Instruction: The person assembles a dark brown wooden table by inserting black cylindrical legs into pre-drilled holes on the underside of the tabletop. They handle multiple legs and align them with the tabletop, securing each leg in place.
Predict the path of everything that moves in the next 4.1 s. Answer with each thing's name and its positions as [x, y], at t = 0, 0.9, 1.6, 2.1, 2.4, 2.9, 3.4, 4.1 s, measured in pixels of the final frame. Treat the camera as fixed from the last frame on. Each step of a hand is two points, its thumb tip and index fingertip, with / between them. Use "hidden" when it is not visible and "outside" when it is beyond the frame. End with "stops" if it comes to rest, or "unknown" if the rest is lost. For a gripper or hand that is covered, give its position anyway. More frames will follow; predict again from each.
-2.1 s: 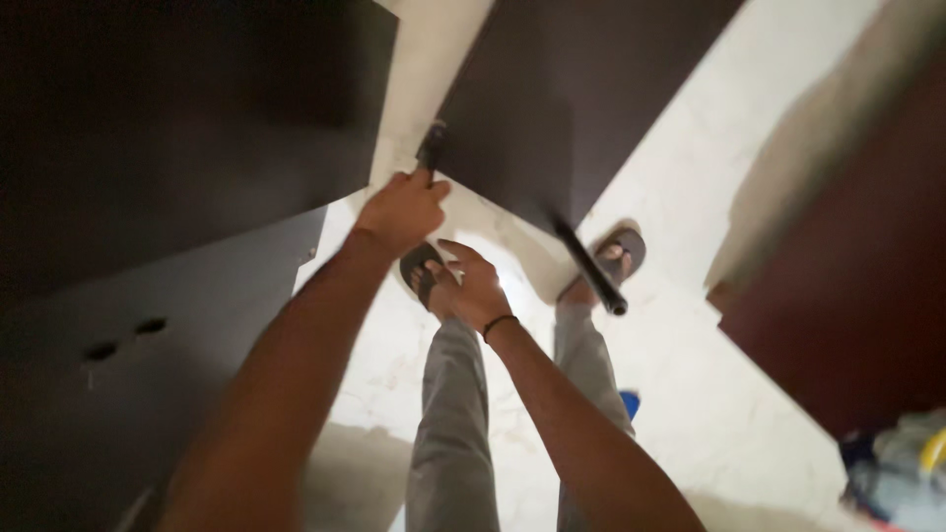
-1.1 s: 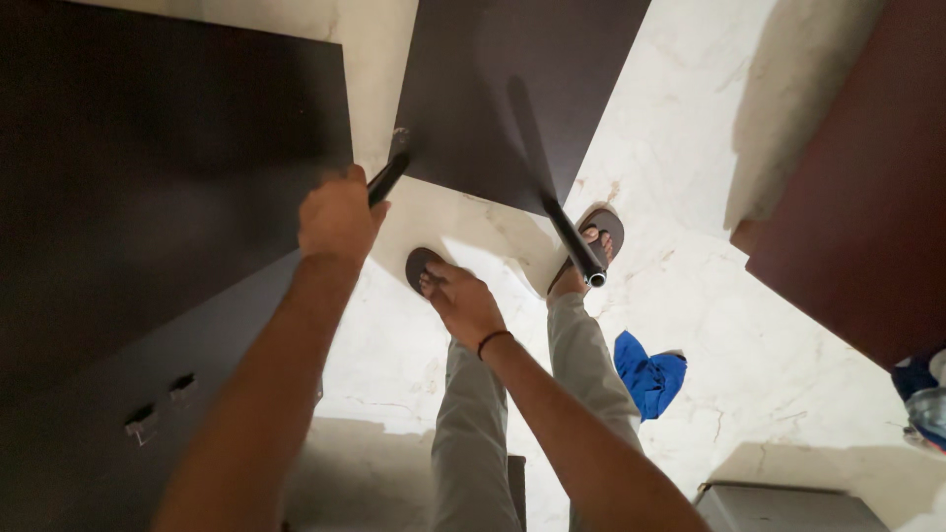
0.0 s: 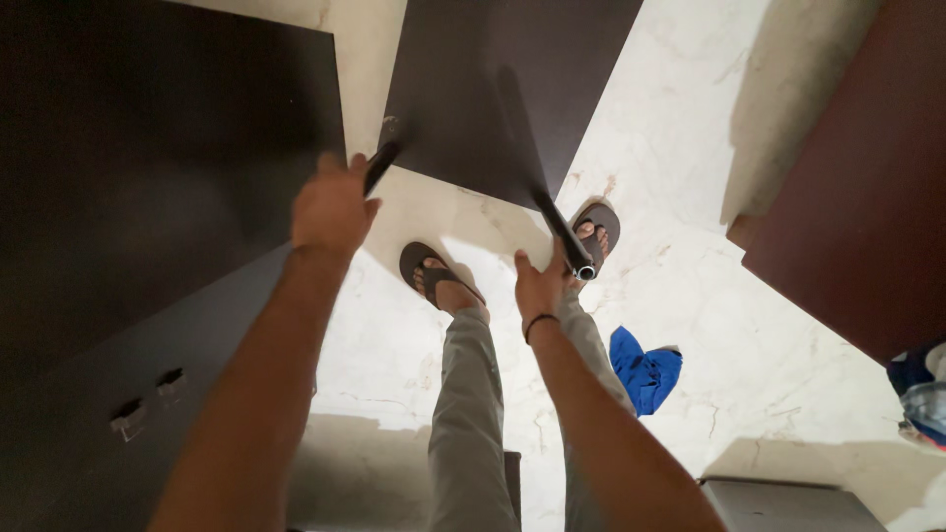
black cylindrical table leg: [374, 171] [455, 192] [425, 210] [437, 186] [437, 189] [442, 200] [430, 188] [446, 200]
dark brown wooden tabletop: [500, 86] [538, 73] outside stops
left hand: [372, 196]/[359, 175] [470, 233]/[475, 228] [444, 249]/[453, 227] [441, 243]/[446, 216] [437, 252]/[441, 218] [430, 237]/[449, 236] [459, 227]/[436, 208] [447, 224]/[449, 222]
right hand: [518, 256]/[552, 238] [550, 310]/[563, 293] [437, 265]/[436, 228] [440, 248]/[445, 214] [431, 246]/[450, 238] [461, 238]/[479, 241] [443, 260]/[453, 217] [470, 239]/[456, 271]

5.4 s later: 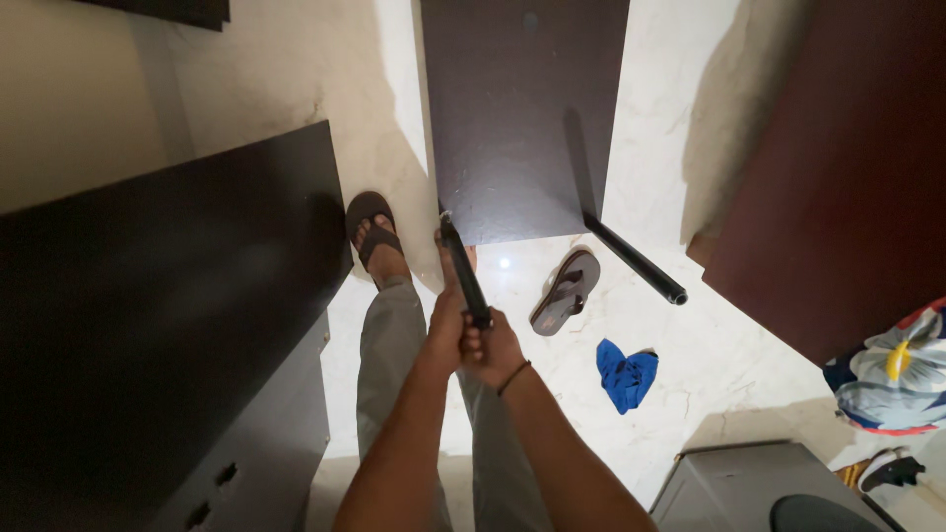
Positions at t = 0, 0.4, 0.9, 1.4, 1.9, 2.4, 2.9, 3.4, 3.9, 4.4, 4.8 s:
left hand: [475, 297]/[466, 287] [465, 288]/[453, 287] [467, 286]/[447, 283] [468, 294]/[453, 292] [475, 293]/[458, 284] [480, 290]/[479, 296] [480, 297]/[457, 285] [482, 288]/[476, 289] [484, 302]/[472, 289] [488, 304]/[465, 286] [488, 304]/[461, 290]
right hand: [488, 303]/[472, 321] [485, 301]/[467, 329] [483, 302]/[471, 330] [476, 306]/[467, 331] [476, 304]/[467, 337] [485, 306]/[469, 333] [489, 313]/[474, 339] [483, 308]/[480, 332] [494, 310]/[497, 294] stops

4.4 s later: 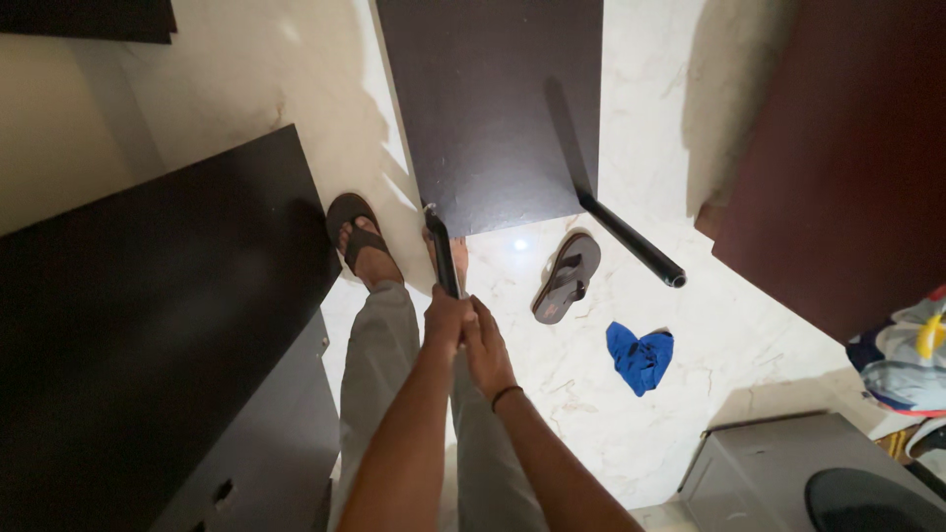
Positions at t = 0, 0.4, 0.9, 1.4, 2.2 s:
left hand: [472, 305]/[449, 287] [473, 305]/[446, 291] [468, 299]/[444, 289] [440, 365]/[425, 335] outside
right hand: [471, 313]/[476, 297] [482, 309]/[477, 299] [484, 308]/[474, 297] [496, 378]/[487, 348] outside

